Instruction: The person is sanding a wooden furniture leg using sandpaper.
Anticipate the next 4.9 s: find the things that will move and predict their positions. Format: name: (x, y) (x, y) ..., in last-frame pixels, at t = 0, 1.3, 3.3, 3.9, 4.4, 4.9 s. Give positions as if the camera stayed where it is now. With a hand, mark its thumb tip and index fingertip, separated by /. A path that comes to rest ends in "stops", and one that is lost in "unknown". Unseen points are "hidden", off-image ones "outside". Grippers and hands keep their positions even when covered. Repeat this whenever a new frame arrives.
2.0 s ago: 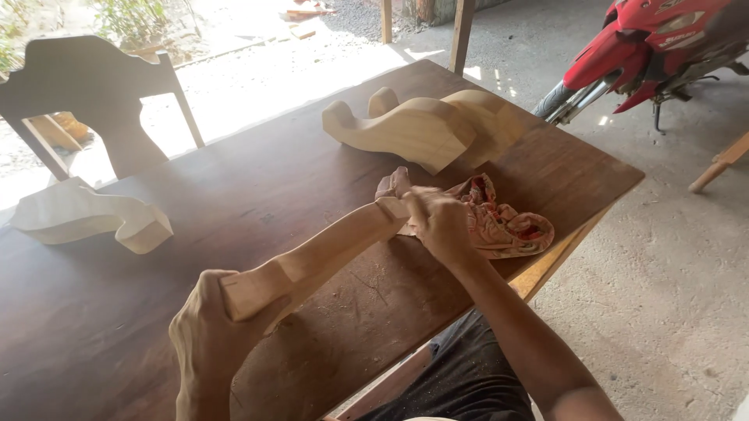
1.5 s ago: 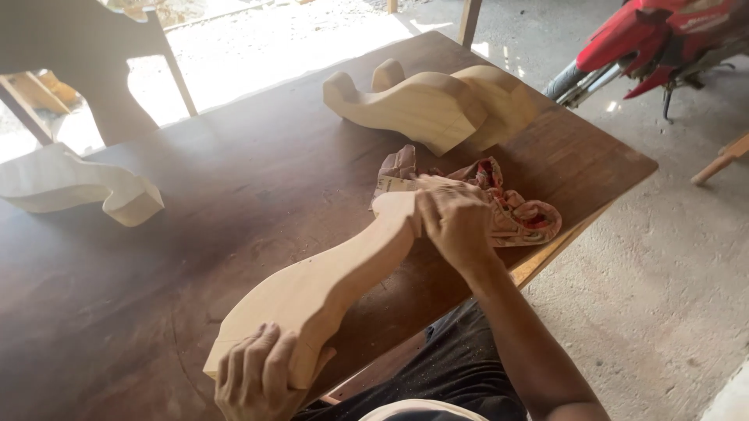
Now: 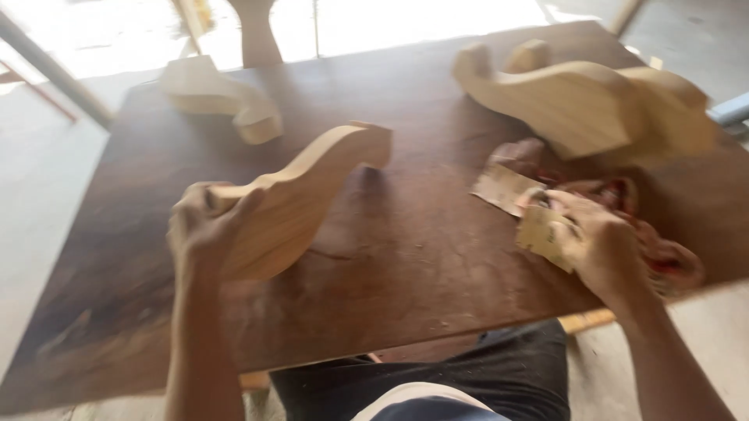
curved wooden furniture leg: (287, 205) (380, 221) (518, 106) stops
curved wooden furniture leg: (220, 97) (220, 97) hidden (311, 185) (369, 266) (376, 257)
small sandpaper piece: (544, 234) (510, 276) (510, 276) (510, 276) (506, 284) (495, 281)
right hand: (559, 219)/(555, 190) (410, 184)/(395, 194) (597, 252)/(620, 236) (594, 268)/(611, 260) (500, 312)/(510, 278) (489, 309)/(503, 273)

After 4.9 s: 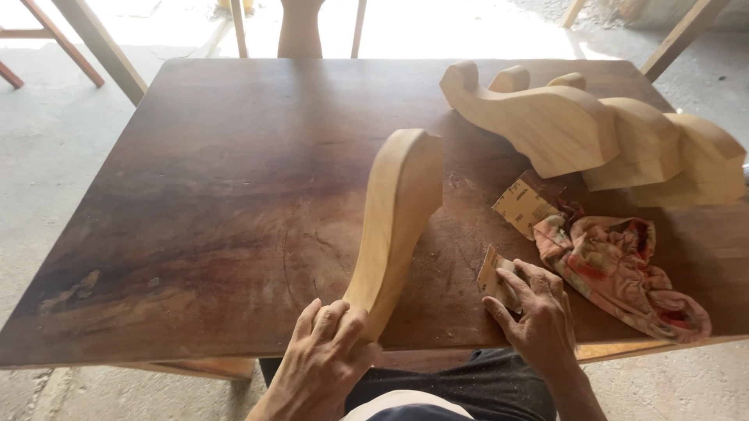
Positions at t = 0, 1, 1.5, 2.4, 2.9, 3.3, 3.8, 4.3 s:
curved wooden furniture leg: (392, 228) (473, 203) (445, 202) (409, 200) (354, 194) (346, 193) (347, 205) (373, 206)
small sandpaper piece: (495, 276) (518, 269) (518, 271) (518, 271) (480, 256) (479, 254) (456, 233) (425, 205)
left hand: (362, 363)/(375, 350) (408, 316)/(408, 265) unknown
right hand: (486, 301)/(504, 270) (502, 282)/(517, 255) (636, 179)/(666, 168) (562, 268)/(571, 249) (468, 276)/(485, 239) (472, 266)/(482, 235) (532, 260)/(527, 265) (427, 219)/(425, 189)

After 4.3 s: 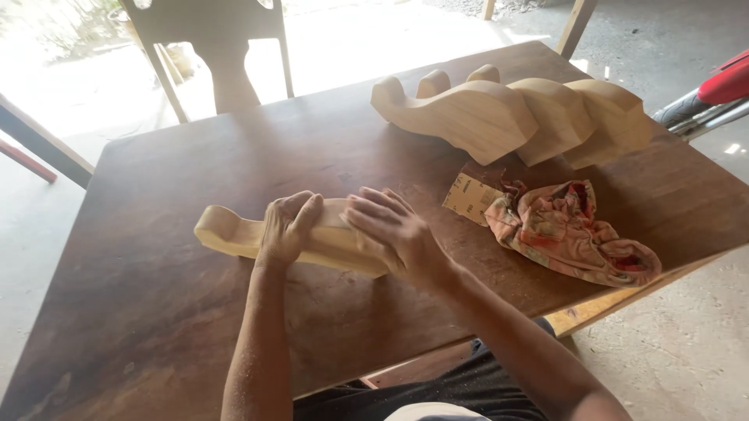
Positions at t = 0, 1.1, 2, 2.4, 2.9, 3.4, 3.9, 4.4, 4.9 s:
curved wooden furniture leg: (304, 240) (315, 225) (330, 217) (324, 219) (326, 238) (317, 234) (316, 232) (322, 231) (324, 231)
small sandpaper piece: (357, 225) (382, 252) hidden hidden hidden (326, 256) (303, 277) (301, 272) (309, 270)
left hand: (317, 193)/(315, 214) (316, 177)/(320, 179) (326, 169)/(332, 179) (318, 171)/(322, 180) (324, 188)/(333, 187) (325, 189)/(331, 211) stops
right hand: (363, 237)/(355, 210) (381, 262)/(372, 237) (355, 250)/(349, 227) (376, 228)/(368, 211) (360, 279)/(346, 263) (336, 276)/(328, 255) (316, 285)/(310, 268) (318, 282)/(312, 260) (318, 290)/(311, 267)

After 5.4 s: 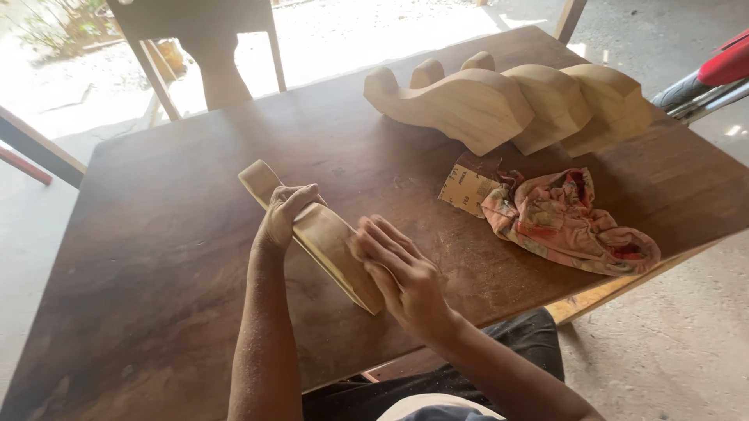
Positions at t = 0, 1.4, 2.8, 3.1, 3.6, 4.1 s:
small sandpaper piece: (360, 248) (337, 225) (359, 251) (321, 215) (322, 217) (341, 236)
right hand: (373, 259)/(361, 238) (346, 238)/(332, 224) (368, 263)/(356, 243) (343, 236)/(329, 220) (342, 237)/(328, 222) (347, 256)/(337, 238)

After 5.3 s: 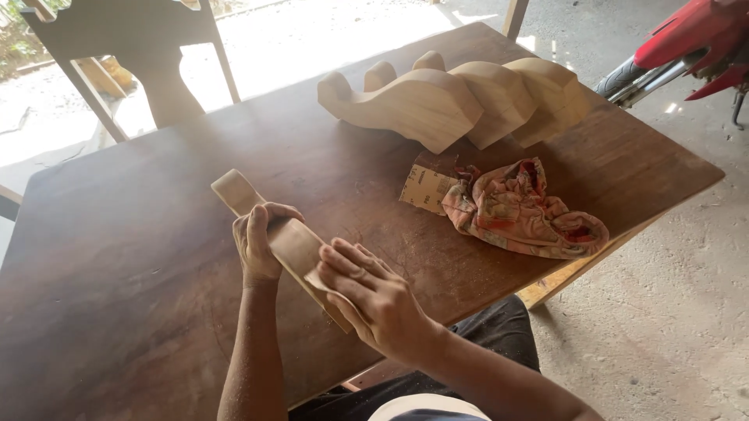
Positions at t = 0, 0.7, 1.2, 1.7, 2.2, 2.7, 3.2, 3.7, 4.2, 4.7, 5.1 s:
small sandpaper piece: (322, 278) (278, 242) (279, 247) (282, 255) (321, 277) (275, 248) (271, 261) (268, 278) (278, 297) (292, 319) (309, 332)
right hand: (326, 290)/(319, 268) (280, 254)/(280, 241) (281, 260)/(282, 246) (289, 267)/(285, 251) (323, 290)/(317, 264) (281, 260)/(278, 244) (280, 273)/(274, 256) (281, 289)/(273, 270) (288, 308)/(280, 284) (299, 329)/(289, 306) (309, 337)/(297, 314)

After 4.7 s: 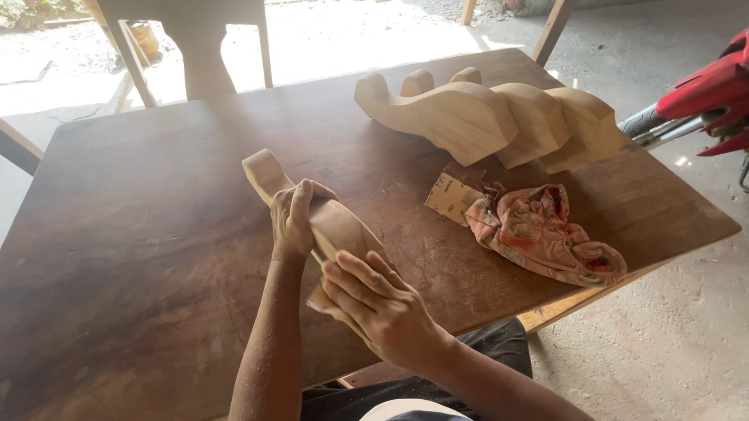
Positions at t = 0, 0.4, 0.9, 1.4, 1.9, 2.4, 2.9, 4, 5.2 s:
curved wooden furniture leg: (325, 225) (324, 228) (322, 226) (319, 221) (323, 225) (326, 228) (329, 237) (314, 251) (319, 254)
small sandpaper piece: (323, 299) (338, 314) (337, 300) (328, 280) (359, 294) (364, 282) (333, 221) (405, 262) (422, 241)
left hand: (302, 181)/(331, 197) (299, 181)/(328, 195) (303, 188)/(328, 196) (302, 177)/(328, 187) (306, 178)/(334, 187) (307, 180)/(338, 196) (307, 181)/(337, 197) (360, 179)/(347, 219) (362, 196)/(352, 220)
right hand: (329, 311)/(322, 286) (337, 320)/(329, 295) (342, 309)/(329, 288) (335, 278)/(322, 265) (365, 291)/(352, 270) (369, 286)/(359, 271) (346, 232)/(338, 221) (412, 271)/(407, 251) (423, 244)/(419, 228)

